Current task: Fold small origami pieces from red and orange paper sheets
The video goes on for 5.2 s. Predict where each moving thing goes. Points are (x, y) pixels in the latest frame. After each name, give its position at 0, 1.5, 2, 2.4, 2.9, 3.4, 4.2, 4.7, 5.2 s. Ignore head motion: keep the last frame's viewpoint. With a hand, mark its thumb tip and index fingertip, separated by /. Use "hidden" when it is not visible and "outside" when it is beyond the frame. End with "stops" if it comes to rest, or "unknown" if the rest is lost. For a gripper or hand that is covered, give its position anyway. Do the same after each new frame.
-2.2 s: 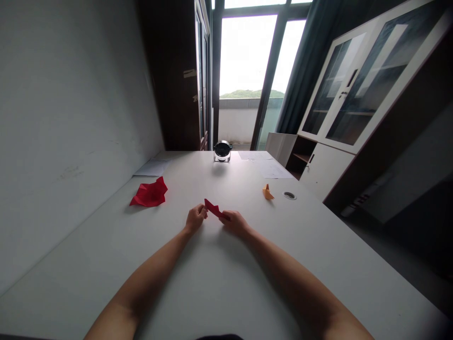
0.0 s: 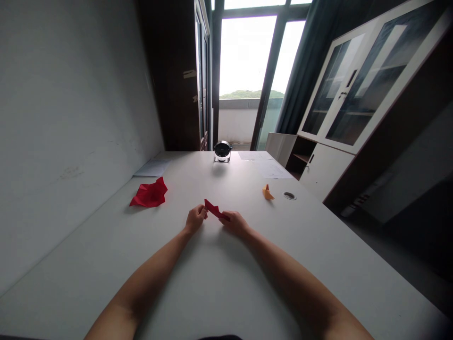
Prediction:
red origami boat: (214, 210) (214, 209) (214, 209) (214, 207) (231, 197) (263, 196) stops
left hand: (207, 207)/(208, 213) (207, 208)/(208, 213) (206, 207)/(208, 213) (205, 210)/(208, 213) (198, 204)/(200, 207) (159, 206)/(151, 200) (164, 207)/(155, 206) (168, 205)/(164, 204) (162, 200)/(162, 201)
right hand: (222, 219)/(226, 223) (222, 220)/(226, 223) (222, 218)/(226, 223) (226, 212)/(224, 212) (242, 202)/(241, 203) (269, 199)/(274, 198) (250, 201)/(248, 199) (233, 206)/(231, 206) (230, 208)/(228, 210)

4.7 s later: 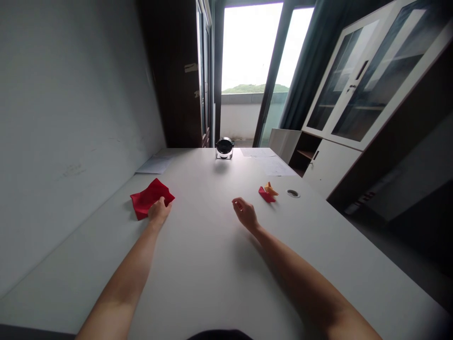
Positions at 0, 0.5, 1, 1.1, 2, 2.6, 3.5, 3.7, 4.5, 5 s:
red origami paper sheet: (152, 196) (157, 191) (207, 199) (209, 201) (216, 212) (218, 213) (221, 206) (221, 207) (221, 209) (216, 208)
red origami paper sheet: (147, 200) (154, 195) stops
left hand: (170, 203)/(166, 202) (165, 198)/(164, 199) (219, 219)/(220, 220) (218, 215)/(220, 220) (212, 217)/(212, 203) (206, 210)/(209, 211) (206, 202)/(204, 196) (208, 204)/(207, 198) (210, 207)/(213, 204) (209, 206)/(211, 202)
right hand: (236, 204)/(233, 204) (233, 206)/(230, 208) (222, 219)/(218, 208) (223, 218)/(219, 211) (227, 217)/(223, 212) (228, 216)/(227, 211) (238, 202)/(238, 204) (236, 204)/(237, 204) (234, 205)/(236, 206) (229, 210)/(229, 208)

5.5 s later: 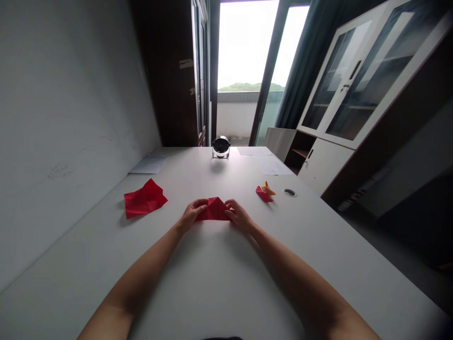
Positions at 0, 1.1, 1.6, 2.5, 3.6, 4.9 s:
red origami paper sheet: (214, 210) (214, 212) (218, 217) (223, 219) (214, 207) (211, 225)
left hand: (206, 206)/(209, 201) (214, 210)/(217, 209) (214, 212)/(216, 215) (218, 222)/(219, 221) (211, 208)/(214, 210) (213, 212)/(214, 216)
right hand: (225, 211)/(226, 207) (224, 213)/(221, 209) (223, 213)/(220, 209) (225, 209)/(223, 212) (230, 205)/(230, 212) (222, 217)/(222, 220)

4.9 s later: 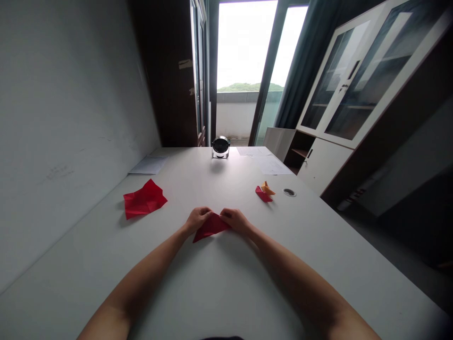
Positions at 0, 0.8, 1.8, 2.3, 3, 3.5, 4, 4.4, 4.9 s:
red origami paper sheet: (211, 225) (213, 227) (209, 217) (213, 212) (215, 200) (217, 204) (215, 202) (213, 201) (221, 210)
left hand: (213, 213)/(214, 217) (215, 213)/(216, 217) (206, 204)/(206, 210) (206, 205)/(207, 209) (212, 209)/(212, 208) (217, 215)/(218, 216) (215, 214)/(216, 214) (208, 210)/(210, 211) (211, 210)/(212, 212)
right hand: (221, 217)/(222, 220) (221, 217)/(221, 220) (230, 203)/(232, 210) (231, 202)/(231, 208) (225, 207)/(225, 216) (224, 209)/(225, 218) (235, 200)/(232, 211) (239, 198)/(235, 207) (226, 207)/(224, 211)

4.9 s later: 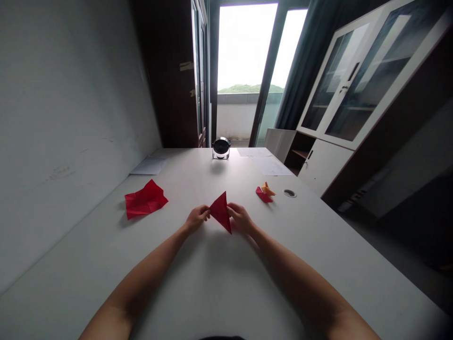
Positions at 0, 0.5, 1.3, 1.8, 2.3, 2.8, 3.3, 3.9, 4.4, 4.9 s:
red origami paper sheet: (222, 211) (224, 214) (224, 218) (223, 220) (221, 220) (217, 216) (213, 208) (215, 212) (216, 214) (216, 216)
left hand: (212, 211)/(213, 213) (213, 214)/(215, 215) (213, 213)/(215, 209) (219, 217)/(218, 205) (213, 216)/(217, 216) (211, 210)/(213, 210) (206, 205)/(207, 207) (208, 208)/(210, 209) stops
right hand: (226, 208)/(225, 212) (224, 211)/(221, 209) (224, 218)/(224, 221) (220, 220)/(219, 222) (220, 217)/(218, 218) (221, 217)/(220, 213) (219, 219)/(217, 207) (218, 218)/(215, 208) (221, 213)/(216, 210) (221, 214)/(217, 212)

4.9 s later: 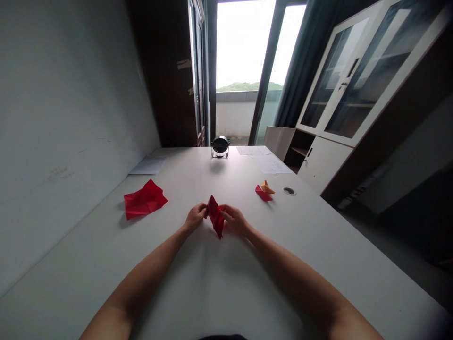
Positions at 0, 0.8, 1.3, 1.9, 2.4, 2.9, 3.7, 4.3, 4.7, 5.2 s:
red origami paper sheet: (215, 215) (222, 214) (225, 215) (223, 218) (220, 219) (220, 217) (222, 216) (221, 217) (223, 220) (217, 221)
left hand: (208, 210)/(211, 210) (213, 211)/(215, 212) (219, 216)/(219, 206) (221, 220)/(219, 203) (217, 215)/(220, 205) (216, 219)/(220, 206) (220, 216)/(218, 200) (214, 209)/(217, 203) (213, 209)/(216, 209) (213, 209)/(216, 212)
right hand: (221, 213)/(217, 211) (222, 215)/(221, 214) (223, 214)/(221, 212) (224, 216)/(220, 212) (223, 216)/(221, 213) (225, 216)/(222, 212) (224, 214)/(225, 215) (222, 214)/(225, 216) (223, 216)/(226, 213) (225, 214)/(221, 214)

